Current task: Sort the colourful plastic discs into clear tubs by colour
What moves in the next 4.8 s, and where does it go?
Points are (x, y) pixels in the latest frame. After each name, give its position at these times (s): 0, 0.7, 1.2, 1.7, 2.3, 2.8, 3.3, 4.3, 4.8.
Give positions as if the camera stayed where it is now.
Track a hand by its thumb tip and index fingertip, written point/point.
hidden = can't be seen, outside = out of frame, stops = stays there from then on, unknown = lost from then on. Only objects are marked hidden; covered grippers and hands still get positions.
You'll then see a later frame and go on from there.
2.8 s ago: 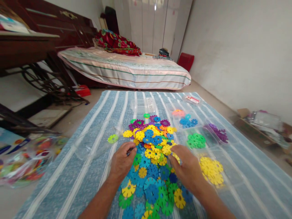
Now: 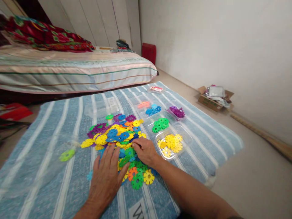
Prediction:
left hand: (126, 162)/(120, 149) (152, 180)/(155, 172) (138, 172)/(140, 165) (116, 186)/(104, 169) (122, 188)/(110, 170) (123, 189)/(119, 172) (107, 159)/(103, 154) (105, 163)/(107, 157) (105, 164)/(107, 158)
right hand: (134, 144)/(131, 148) (136, 143)/(133, 146) (136, 143)/(133, 146) (135, 145)/(132, 147) (135, 146)/(132, 148) (136, 144)/(133, 147) (132, 150)/(128, 150) (134, 161)/(132, 156) (131, 166)/(130, 162)

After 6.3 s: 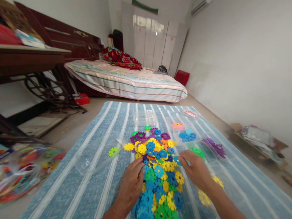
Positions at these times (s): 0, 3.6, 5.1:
light blue plastic disc: (177, 159) (148, 119) (148, 119)

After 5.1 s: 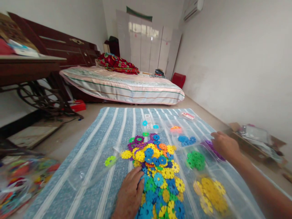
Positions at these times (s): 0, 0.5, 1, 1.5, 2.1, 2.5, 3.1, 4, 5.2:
blue plastic disc: hidden (160, 179) (160, 179) (161, 164) hidden hidden hidden hidden hidden
right hand: (213, 139)/(210, 139) (176, 198)/(172, 200) (165, 190)/(163, 186) (165, 160)/(165, 168) (159, 186)/(156, 182) (162, 213)/(158, 209) (156, 218)/(153, 212) (160, 134)/(160, 134) (149, 140)/(150, 138)

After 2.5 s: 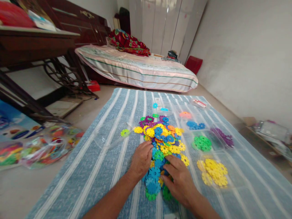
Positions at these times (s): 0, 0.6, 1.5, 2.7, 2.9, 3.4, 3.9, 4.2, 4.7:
right hand: (165, 175)/(163, 172) (160, 178)/(158, 173) (170, 113)/(170, 114) (157, 120)/(158, 119) (162, 108)/(164, 106) (157, 181)/(156, 176) (155, 192)/(153, 188) (167, 182)/(162, 185) (164, 194)/(161, 189)

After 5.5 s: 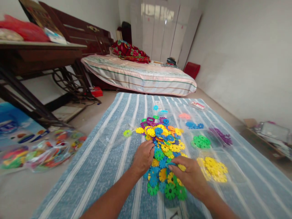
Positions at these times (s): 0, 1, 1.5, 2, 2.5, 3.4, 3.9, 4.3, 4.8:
light blue plastic disc: (170, 165) (157, 132) hidden hidden hidden hidden hidden hidden hidden
light blue plastic disc: hidden hidden hidden hidden (153, 177) (159, 131) hidden hidden hidden
right hand: (171, 166)/(170, 170) (159, 132)/(159, 135) (165, 191)/(162, 185) (155, 184)/(154, 180) (155, 187)/(153, 187) (165, 133)/(164, 135) (174, 180)/(170, 168) (177, 170)/(172, 171) (178, 168)/(178, 172)

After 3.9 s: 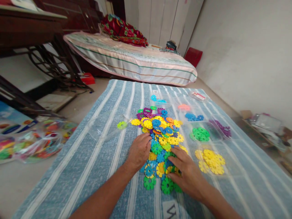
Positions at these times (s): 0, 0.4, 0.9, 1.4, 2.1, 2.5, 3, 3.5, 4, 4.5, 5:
right hand: (171, 174)/(167, 162) (175, 164)/(169, 164) (176, 162)/(176, 167) (189, 135)/(187, 134) (181, 160)/(178, 161) (198, 156)/(195, 161) (188, 181)/(178, 171) (187, 178)/(178, 173) (186, 165)/(178, 162) (185, 146)/(182, 147) (181, 175)/(178, 174)

